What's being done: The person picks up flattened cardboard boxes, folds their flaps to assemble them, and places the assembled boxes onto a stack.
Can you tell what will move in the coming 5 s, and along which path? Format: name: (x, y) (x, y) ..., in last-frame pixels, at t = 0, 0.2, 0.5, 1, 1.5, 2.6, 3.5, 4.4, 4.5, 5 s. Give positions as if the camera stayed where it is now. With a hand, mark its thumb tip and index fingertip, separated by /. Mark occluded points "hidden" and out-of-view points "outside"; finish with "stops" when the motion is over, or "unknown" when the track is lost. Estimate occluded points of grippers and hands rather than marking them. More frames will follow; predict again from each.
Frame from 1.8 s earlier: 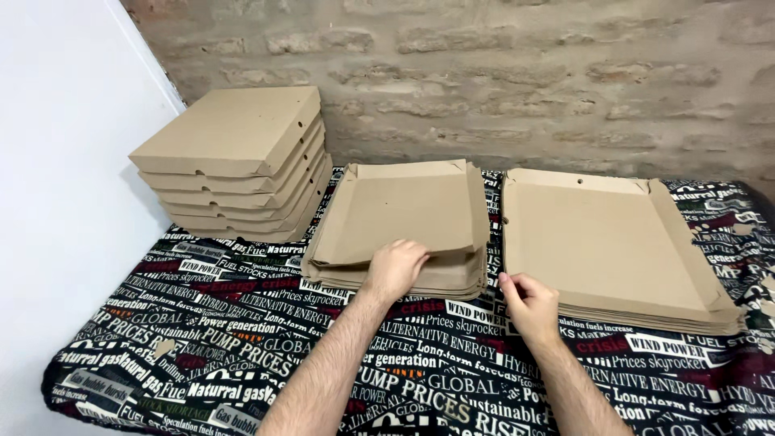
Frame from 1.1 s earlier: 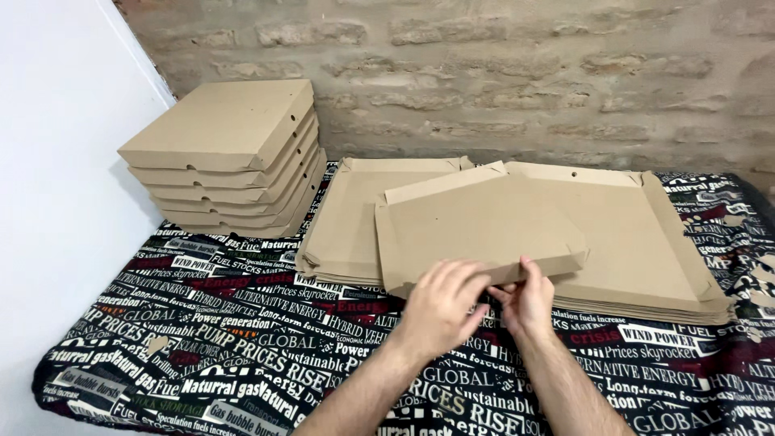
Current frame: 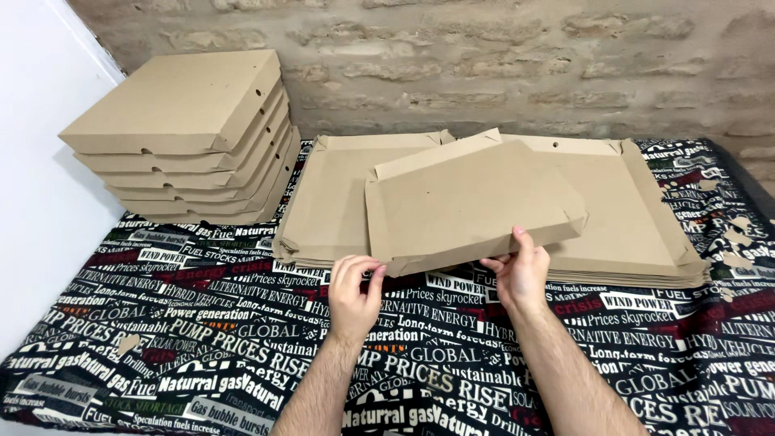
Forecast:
cardboard pizza box base: (472, 203) (473, 201) (476, 202) (465, 220) (456, 223) (444, 224) (443, 244) (375, 211) stops
left hand: (383, 265)/(381, 267) (393, 269)/(389, 269) (388, 268)/(383, 263) (315, 243)/(342, 240) (364, 253)/(353, 240) (302, 248)/(340, 243) (347, 254)/(345, 252) (241, 264)/(267, 252) (288, 242)/(265, 235) (347, 251)/(309, 236)
right hand: (518, 229)/(512, 234) (513, 229)/(507, 233) (516, 228)/(512, 230) (575, 226)/(546, 223) (595, 221)/(544, 211) (552, 223)/(535, 234) (528, 221)/(518, 226) (475, 246)/(469, 242) (472, 249)/(471, 243) (519, 268)/(526, 249)

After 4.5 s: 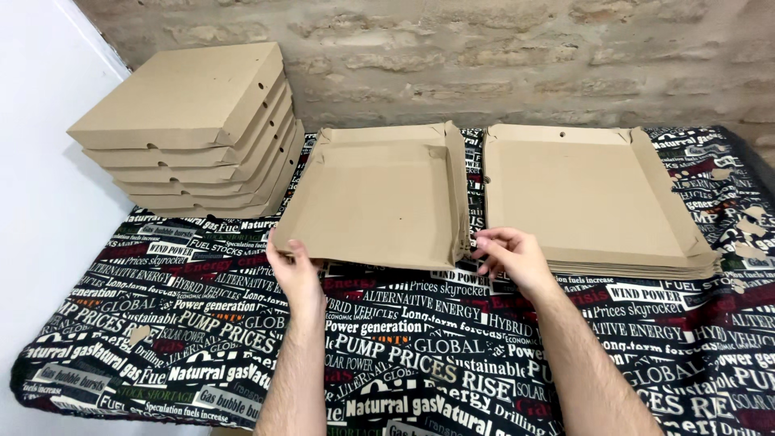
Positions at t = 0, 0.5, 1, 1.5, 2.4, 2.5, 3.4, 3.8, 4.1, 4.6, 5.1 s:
cardboard pizza box lid with holes: (584, 194) (584, 194) (582, 192) (583, 190) (596, 199) (599, 197) (583, 174) (493, 178) (468, 214) (465, 204) (505, 176)
left hand: (293, 235)/(270, 228) (352, 244)/(314, 229) (348, 246)/(333, 239) (349, 248)/(338, 242) (496, 224)/(498, 221) (505, 223)/(507, 220) (488, 225)/(479, 211) (366, 231)/(355, 222) (347, 245)/(342, 236) (357, 237)/(345, 207) (436, 269)/(425, 267)
right hand: (477, 241)/(476, 235) (525, 260)/(532, 241) (527, 256)/(532, 246) (531, 243)/(531, 243) (554, 218)/(543, 212) (553, 218)/(540, 212) (476, 259)/(486, 263) (616, 200)/(573, 196) (580, 208)/(546, 206) (540, 215)/(549, 229) (529, 222)/(534, 219)

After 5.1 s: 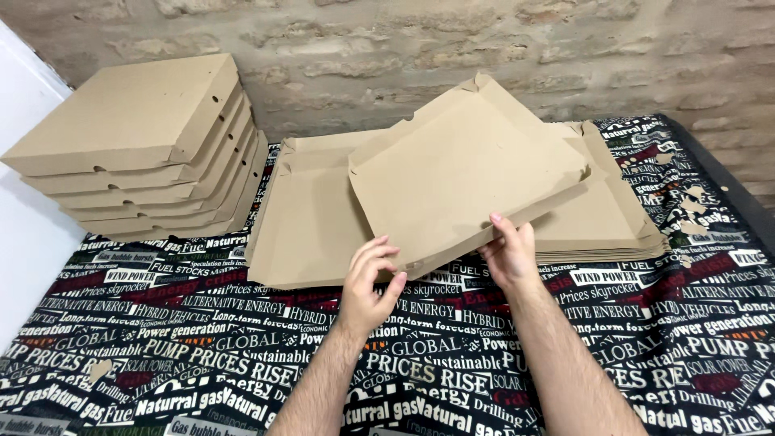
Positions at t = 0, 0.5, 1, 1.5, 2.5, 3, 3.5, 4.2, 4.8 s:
cardboard pizza box lid with holes: (466, 176) (472, 169) (465, 173) (447, 224) (467, 193) (469, 185) (469, 178) (469, 188) (448, 203)
left hand: (407, 273)/(396, 272) (408, 266)/(404, 266) (405, 264)/(396, 259) (334, 262)/(328, 257) (425, 283)/(414, 285) (410, 272)/(405, 275) (412, 270)/(408, 273) (381, 260)/(373, 257) (350, 254)/(331, 227)
right hand: (494, 218)/(499, 214) (484, 220)/(490, 211) (498, 218)/(492, 198) (545, 204)/(524, 215) (510, 205)/(503, 203) (507, 214)/(502, 210) (500, 216)/(501, 209) (571, 204)/(523, 193) (523, 207)/(514, 210)

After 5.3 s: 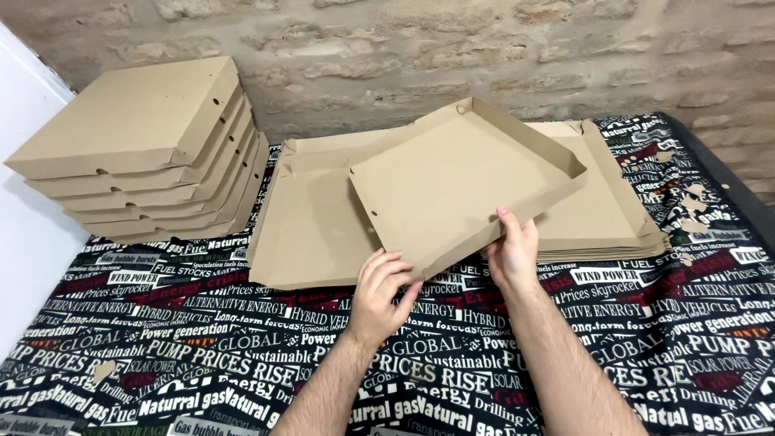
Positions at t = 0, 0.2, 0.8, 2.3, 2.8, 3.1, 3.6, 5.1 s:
cardboard pizza box base: (321, 218) (321, 218) (321, 218) (330, 217) (319, 216) (316, 221) (291, 261) hidden
cardboard pizza box lid with holes: (463, 188) (466, 186) (465, 175) (454, 102) (324, 109) (306, 149) (329, 204) (348, 211)
left hand: (423, 283)/(416, 280) (420, 282)/(415, 279) (417, 273)/(413, 271) (290, 279)/(270, 270) (291, 280)/(271, 272) (291, 280)/(272, 272) (290, 278)/(273, 273) (284, 284)/(269, 252)
right hand: (500, 205)/(507, 197) (503, 213)/(507, 205) (493, 215)/(501, 206) (470, 128)/(486, 98) (368, 135)/(372, 109) (340, 159)/(336, 139) (342, 241)/(334, 211) (438, 262)/(440, 248)

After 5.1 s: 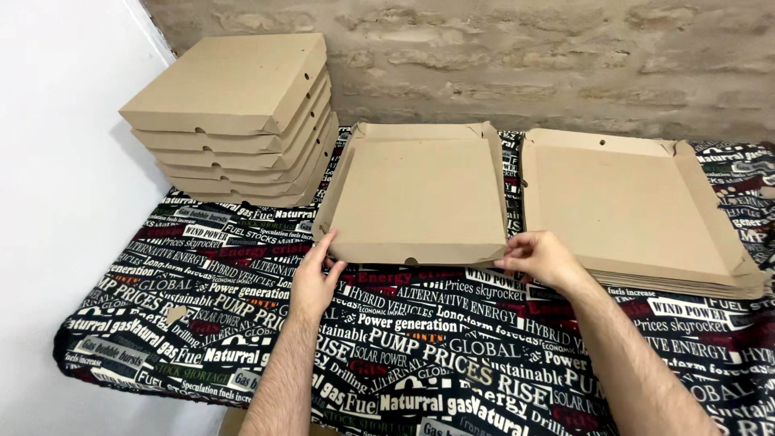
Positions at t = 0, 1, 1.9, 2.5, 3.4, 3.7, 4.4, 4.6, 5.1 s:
cardboard pizza box lid with holes: (419, 201) (415, 206) (441, 227) (335, 97) (210, 65) stops
cardboard pizza box base: hidden hidden (421, 195) (421, 195) (421, 195) (421, 195) (410, 183) (413, 181) (414, 171)
left hand: (343, 263)/(334, 230) (323, 250)/(322, 241) (409, 278)/(384, 271) (292, 149)/(253, 165) (163, 89)/(140, 112) (253, 97)/(232, 95) (437, 242)/(437, 240) (436, 232)/(437, 234) (442, 204)/(442, 200)
right hand: (501, 266)/(504, 253) (492, 252)/(500, 251) (530, 223)/(532, 231) (529, 234)/(515, 245) (506, 256)/(499, 271) (498, 263)/(493, 275) (516, 248)/(515, 258) (521, 243)/(518, 254) (522, 237)/(511, 246)

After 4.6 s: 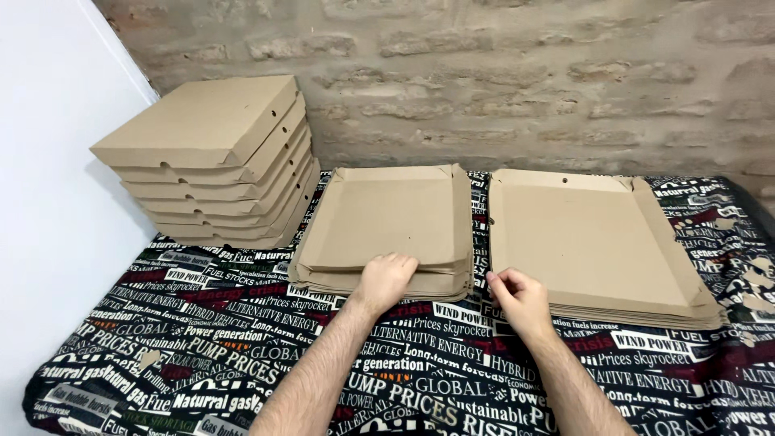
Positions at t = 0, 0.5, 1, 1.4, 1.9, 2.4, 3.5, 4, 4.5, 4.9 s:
cardboard pizza box base: (390, 220) (387, 211) (419, 254) (448, 254) (493, 239) (487, 237) (475, 270) (483, 237) (444, 242) (450, 284)
left hand: (412, 268)/(413, 270) (411, 242)/(411, 238) (439, 323)/(422, 310) (451, 335)/(422, 311) (457, 319)/(451, 317) (463, 320)/(461, 314) (382, 298)/(371, 292) (402, 285)/(392, 265) (365, 268)/(366, 270) (353, 263)/(372, 262)
right hand: (491, 277)/(489, 288) (490, 271)/(481, 280) (503, 260)/(489, 275) (505, 256)/(524, 262) (524, 269)/(537, 269) (509, 275)/(525, 272) (580, 266)/(546, 273) (528, 277)/(537, 292) (607, 275)/(536, 258) (540, 276)/(524, 291)

